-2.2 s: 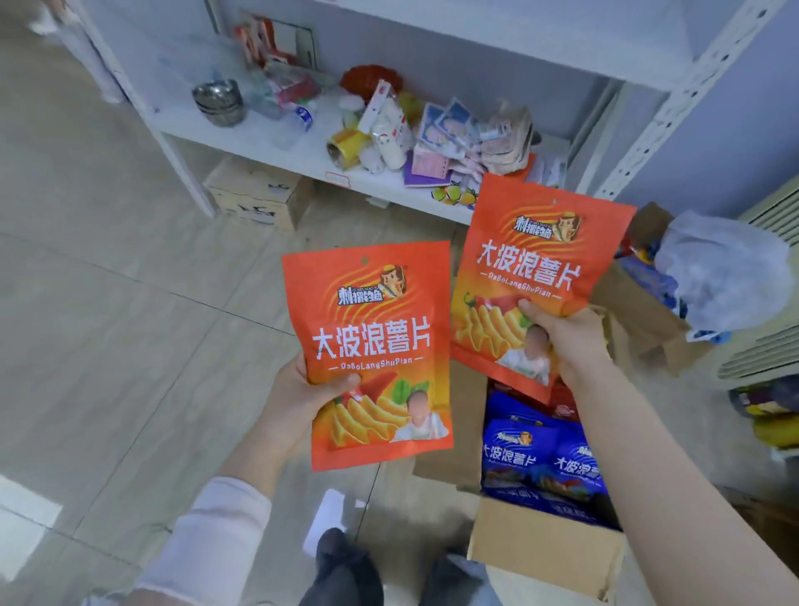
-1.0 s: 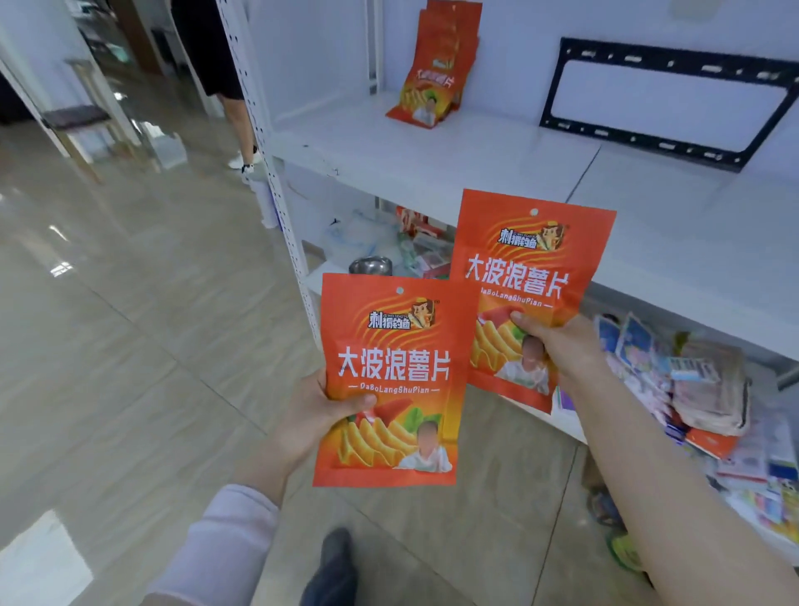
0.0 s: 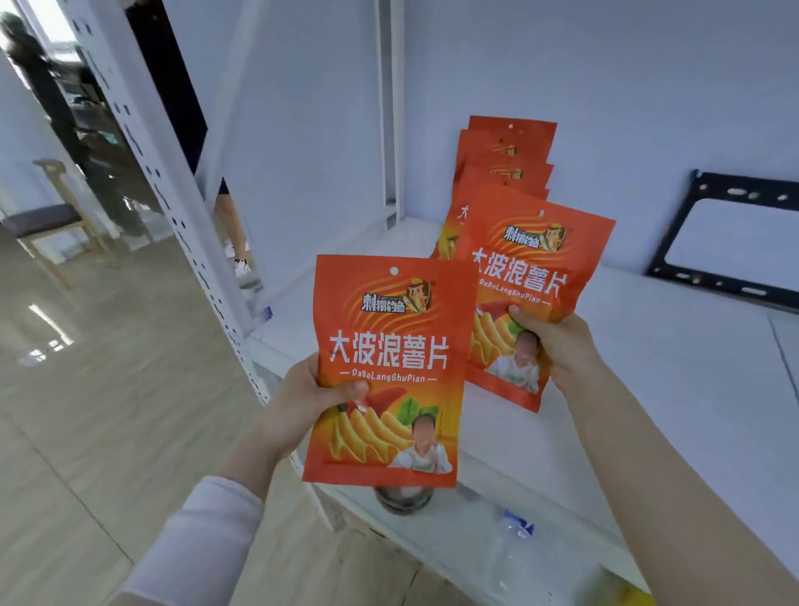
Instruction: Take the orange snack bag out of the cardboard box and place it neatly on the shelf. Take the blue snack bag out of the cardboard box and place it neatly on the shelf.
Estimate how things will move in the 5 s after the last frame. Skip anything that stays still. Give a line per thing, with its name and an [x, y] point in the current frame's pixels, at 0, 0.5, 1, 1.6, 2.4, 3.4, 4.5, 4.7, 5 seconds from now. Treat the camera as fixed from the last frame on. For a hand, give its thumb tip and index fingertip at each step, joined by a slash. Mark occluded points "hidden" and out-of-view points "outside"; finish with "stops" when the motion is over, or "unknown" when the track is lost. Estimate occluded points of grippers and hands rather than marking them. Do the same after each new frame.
orange snack bag: [390, 371] [392, 269] [405, 259] [412, 255] [446, 276] [431, 276] hidden hidden hidden
orange snack bag: [524, 294] [491, 265] [500, 263] [496, 268] [486, 218] [486, 218] hidden hidden hidden
left hand: [378, 392]/[366, 356] [381, 282]/[379, 272] [399, 273]/[399, 261] [407, 262]/[408, 256] [446, 274]/[439, 258] [506, 277]/[517, 254] unknown
right hand: [507, 310]/[516, 315] [474, 270]/[489, 273] [477, 270]/[504, 276] [508, 259]/[557, 255] [581, 306]/[614, 257] [586, 335]/[626, 291] unknown

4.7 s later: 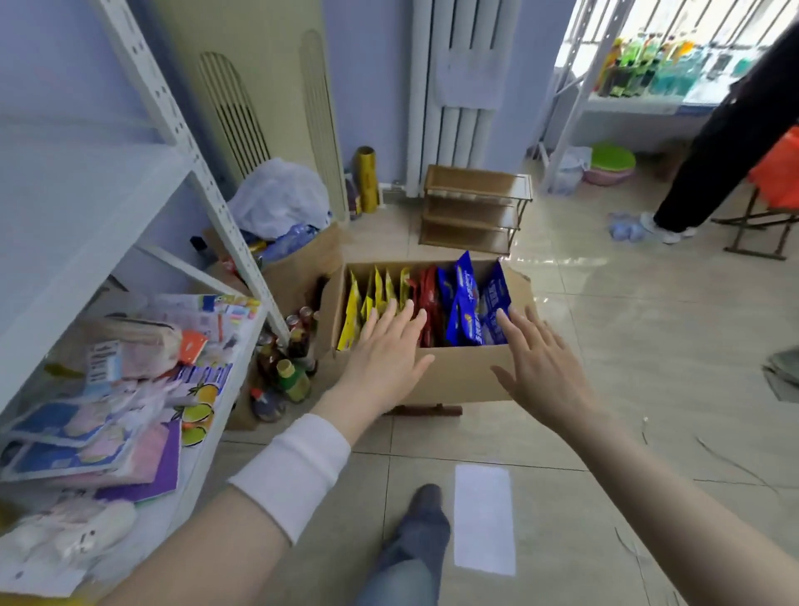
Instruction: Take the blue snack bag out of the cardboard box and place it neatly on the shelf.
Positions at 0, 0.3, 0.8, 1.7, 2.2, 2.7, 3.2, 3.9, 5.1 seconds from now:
blue snack bag: [467, 322] [467, 322] [467, 322] [467, 322] [467, 322] [467, 322] [474, 317] [496, 278] [786, 471]
blue snack bag: [464, 277] [464, 277] [464, 277] [464, 277] [464, 277] [464, 277] [468, 284] [478, 240] [663, 335]
left hand: [435, 345]/[425, 297] [506, 289]/[496, 255] [605, 253]/[588, 231] [545, 225]/[519, 218] [511, 263]/[487, 271] [519, 272]/[500, 284] [460, 312]/[456, 324] [470, 262]/[477, 284] [764, 476]/[755, 514]
right hand: [495, 372]/[504, 315] [559, 328]/[570, 281] [648, 286]/[648, 250] [568, 206]/[548, 186] [512, 228]/[486, 222] [509, 238]/[484, 237] [457, 281]/[448, 282] [457, 236]/[460, 229] [647, 372]/[603, 350]

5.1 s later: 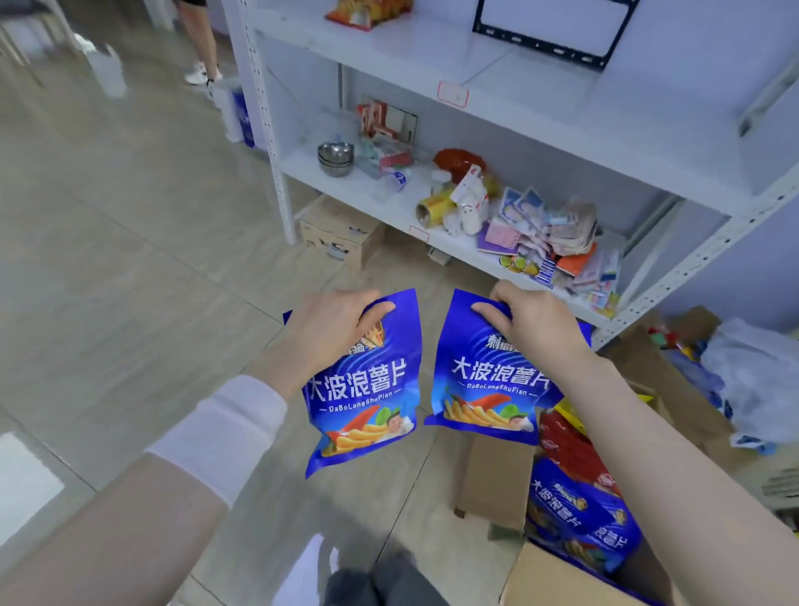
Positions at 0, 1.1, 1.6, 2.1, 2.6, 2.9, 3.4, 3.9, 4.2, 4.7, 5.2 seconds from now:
blue snack bag: [362, 381] [309, 85] [332, 9] outside outside outside outside outside outside outside outside
blue snack bag: [497, 371] [384, 77] [391, 2] outside outside outside outside outside outside outside outside
left hand: [391, 294]/[371, 300] [326, 27]/[317, 34] outside outside outside outside outside outside outside outside outside
right hand: [474, 302]/[498, 302] [377, 30]/[394, 37] outside outside outside outside outside outside outside outside outside

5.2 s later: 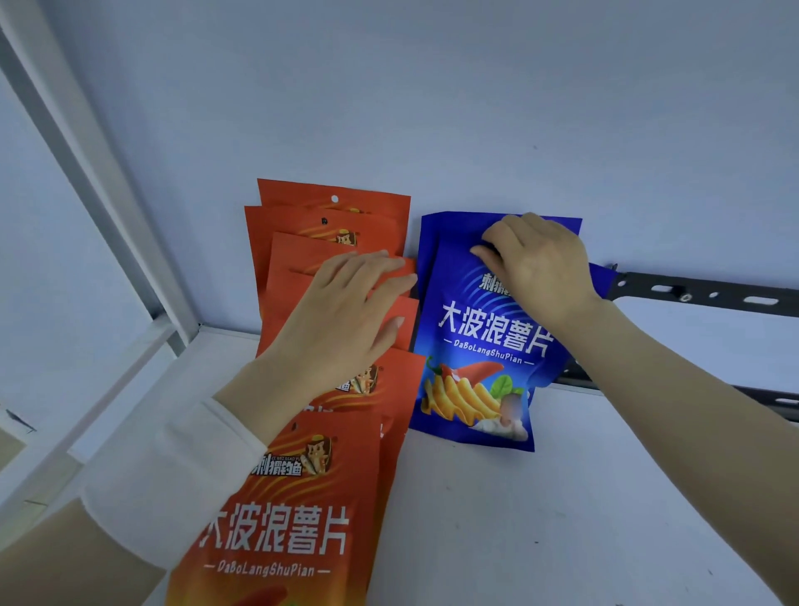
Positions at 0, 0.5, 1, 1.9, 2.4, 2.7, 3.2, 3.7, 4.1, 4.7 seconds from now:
blue snack bag: [489, 340] [486, 335] [499, 361] stops
left hand: [397, 310]/[401, 276] [399, 317]/[403, 286] [469, 372]/[470, 330] unknown
right hand: [475, 241]/[493, 241] [472, 237]/[483, 233] [578, 360]/[603, 325] unknown

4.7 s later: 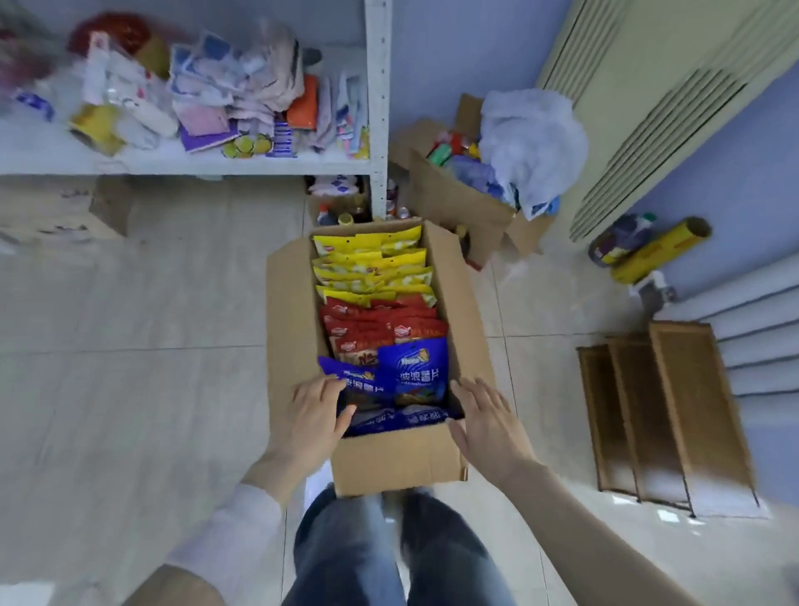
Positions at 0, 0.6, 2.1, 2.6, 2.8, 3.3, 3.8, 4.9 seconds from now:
blue snack bag: [356, 382] [370, 376] [203, 427] outside outside outside outside outside
blue snack bag: [415, 370] [407, 367] [340, 325] [11, 315] outside outside outside outside
left hand: [351, 404]/[342, 385] [367, 372]/[354, 360] [193, 381]/[181, 409] outside outside outside outside outside
right hand: [445, 412]/[452, 371] [413, 355]/[412, 332] [292, 289]/[321, 280] outside outside outside outside outside

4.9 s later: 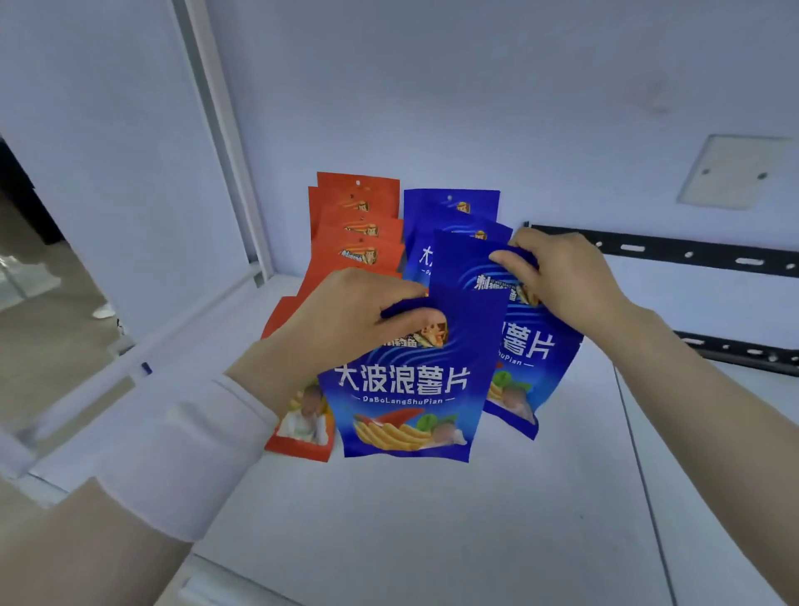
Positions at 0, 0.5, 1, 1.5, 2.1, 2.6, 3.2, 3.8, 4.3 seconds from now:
blue snack bag: [406, 375] [392, 319] [414, 307] [415, 300] [418, 299] [426, 322] [426, 336] [430, 327] [430, 327]
blue snack bag: [518, 331] [441, 263] [446, 259] [438, 255] [457, 255] [457, 255] [457, 255] [457, 255] hidden
left hand: [442, 311]/[419, 310] [408, 253]/[404, 273] [434, 260]/[424, 263] [439, 241]/[418, 259] [444, 245]/[423, 259] [460, 256]/[446, 247] [449, 273]/[448, 260] [509, 382]/[528, 336] outside
right hand: [490, 253]/[506, 240] [444, 233]/[461, 229] [445, 231]/[460, 227] [441, 232]/[457, 233] [481, 236]/[488, 225] [541, 297]/[548, 279] [539, 319]/[550, 294] [570, 412]/[603, 388] outside

